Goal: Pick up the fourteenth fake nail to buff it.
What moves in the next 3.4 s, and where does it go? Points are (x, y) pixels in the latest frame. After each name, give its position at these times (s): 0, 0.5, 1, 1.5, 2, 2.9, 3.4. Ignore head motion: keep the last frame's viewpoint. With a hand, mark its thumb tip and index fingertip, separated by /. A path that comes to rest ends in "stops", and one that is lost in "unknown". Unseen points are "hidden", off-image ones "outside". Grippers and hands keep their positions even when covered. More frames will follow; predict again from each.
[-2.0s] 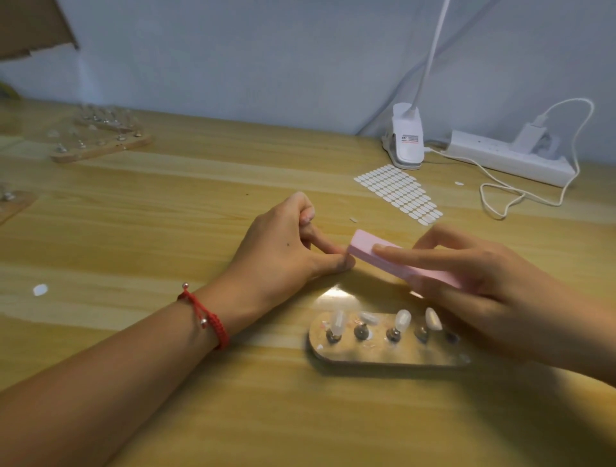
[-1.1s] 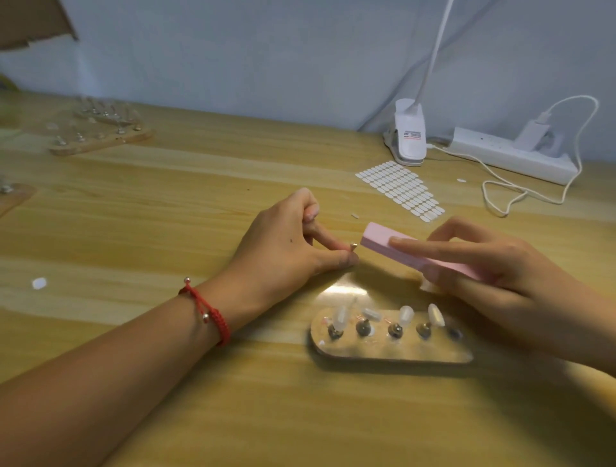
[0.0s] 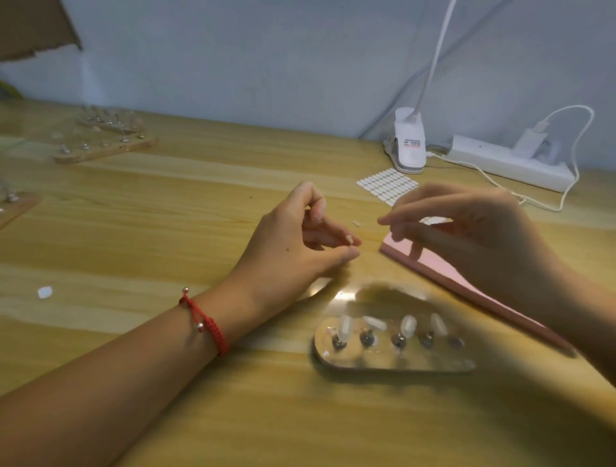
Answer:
fake nail on metal peg: (350, 241) (375, 249) (373, 243) (369, 239) (364, 231) stops
left hand: (355, 253)/(317, 225) (375, 261)/(333, 225) (369, 251)/(324, 216) (369, 249)/(320, 214) (364, 244)/(316, 211) (381, 255)/(333, 218) (369, 257)/(329, 216)
right hand: (397, 229)/(377, 219) (383, 241)/(390, 219) (384, 244)/(386, 230) (383, 247)/(386, 237) (371, 250)/(375, 229) (362, 265)/(373, 218) (377, 258)/(379, 175)

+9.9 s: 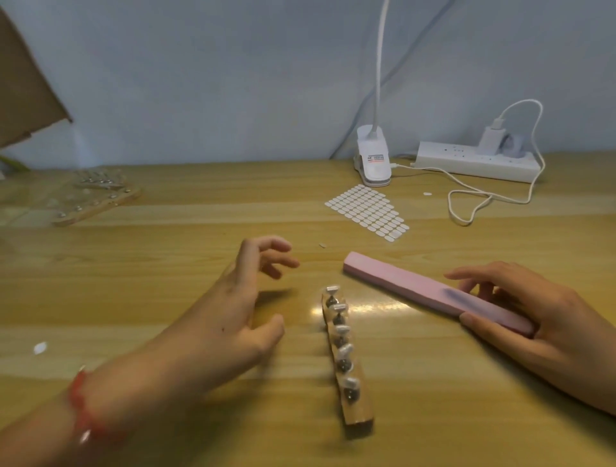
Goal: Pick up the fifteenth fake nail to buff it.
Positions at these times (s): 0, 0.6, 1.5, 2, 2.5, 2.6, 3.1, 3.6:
pink nail buffer: (438, 294) (438, 294) (427, 271) (397, 281) (387, 285) (379, 291) (393, 283) (444, 233)
fake nail on metal peg: (351, 388) (331, 348) (350, 273) hidden hidden hidden hidden (338, 266)
left hand: (302, 319)/(299, 251) (355, 379)/(338, 334) (348, 278)/(361, 261) (343, 280)/(364, 279) (347, 276)/(365, 272) (357, 279)/(367, 279) (365, 291)/(371, 281) (347, 281)/(359, 277)
right hand: (467, 320)/(443, 281) (479, 311)/(451, 279) (472, 306)/(429, 258) (432, 315)/(396, 267) (429, 317)/(392, 270) (427, 318)/(388, 275) (433, 316)/(398, 264) (492, 234)/(460, 197)

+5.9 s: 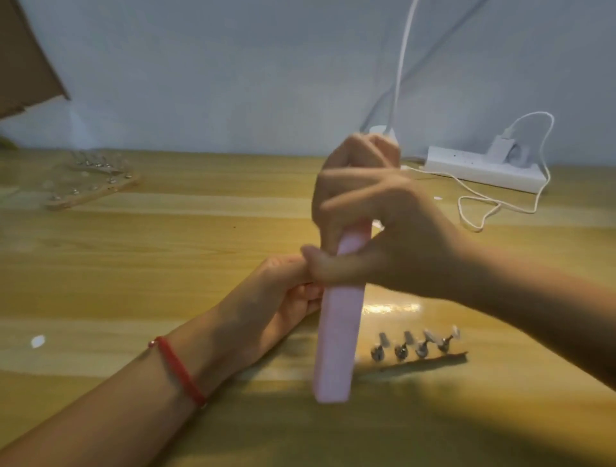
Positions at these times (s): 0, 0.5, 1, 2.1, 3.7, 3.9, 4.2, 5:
pink nail buffer: hidden hidden (414, 167) (456, 323) (403, 248) (402, 246) (399, 241) (394, 231)
fake nail on metal peg: hidden hidden (350, 253) (367, 271) hidden hidden hidden hidden
left hand: (330, 259)/(347, 269) (335, 259)/(346, 268) (346, 263)/(361, 267) (370, 276)/(377, 267) (366, 289)/(391, 285) unknown

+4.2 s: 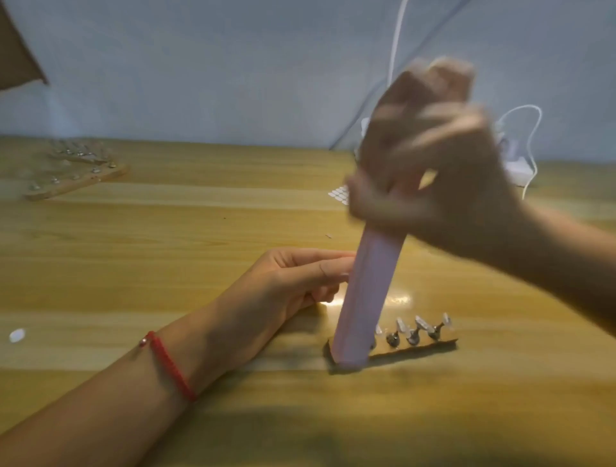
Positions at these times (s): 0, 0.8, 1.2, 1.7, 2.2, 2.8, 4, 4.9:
pink nail buffer: (392, 229) (386, 219) (380, 224) (370, 270) (379, 215) (387, 246) (388, 238) (507, 238)

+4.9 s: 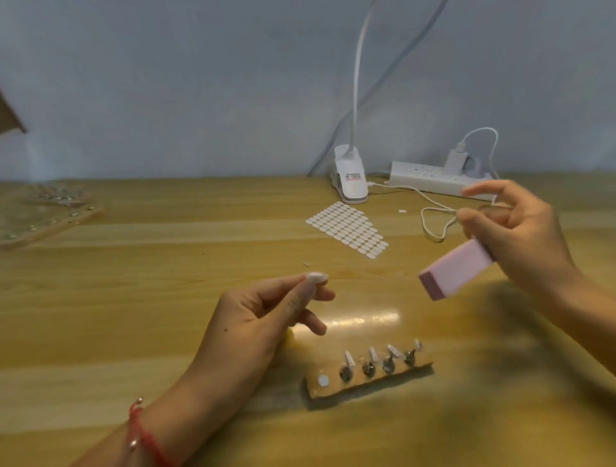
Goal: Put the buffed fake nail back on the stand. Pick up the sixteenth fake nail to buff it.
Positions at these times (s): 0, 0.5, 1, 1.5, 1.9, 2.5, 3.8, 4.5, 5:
pink nail buffer: (472, 258) (475, 288) (472, 294) (468, 294) (465, 298) (457, 314) (359, 349) (344, 392) (430, 268)
rectangular wooden nail stand: (370, 372) (370, 372) (370, 372) (370, 372) (368, 368) (355, 360) (387, 369) stops
fake nail on metal peg: (317, 279) (315, 303) (328, 365) (328, 368) (328, 379) (318, 352) hidden hidden (313, 374)
fake nail on metal peg: (346, 367) (346, 367) (346, 367) (350, 363) (353, 377) (337, 354) hidden hidden (332, 322)
left hand: (318, 286)/(336, 273) (337, 321)/(331, 306) (344, 390)/(326, 338) (363, 377)/(356, 359) (352, 383)/(349, 376) (358, 362)/(354, 350) (335, 345)/(351, 344) (342, 340)/(356, 317) (334, 329)/(353, 330)
right hand: (453, 208)/(461, 191) (458, 232)/(454, 224) (451, 236)/(448, 231) (449, 240)/(446, 232) (449, 240)/(444, 235) (442, 249)/(436, 240) (346, 253)/(344, 220) (328, 275)/(323, 243) (428, 204)/(437, 165)

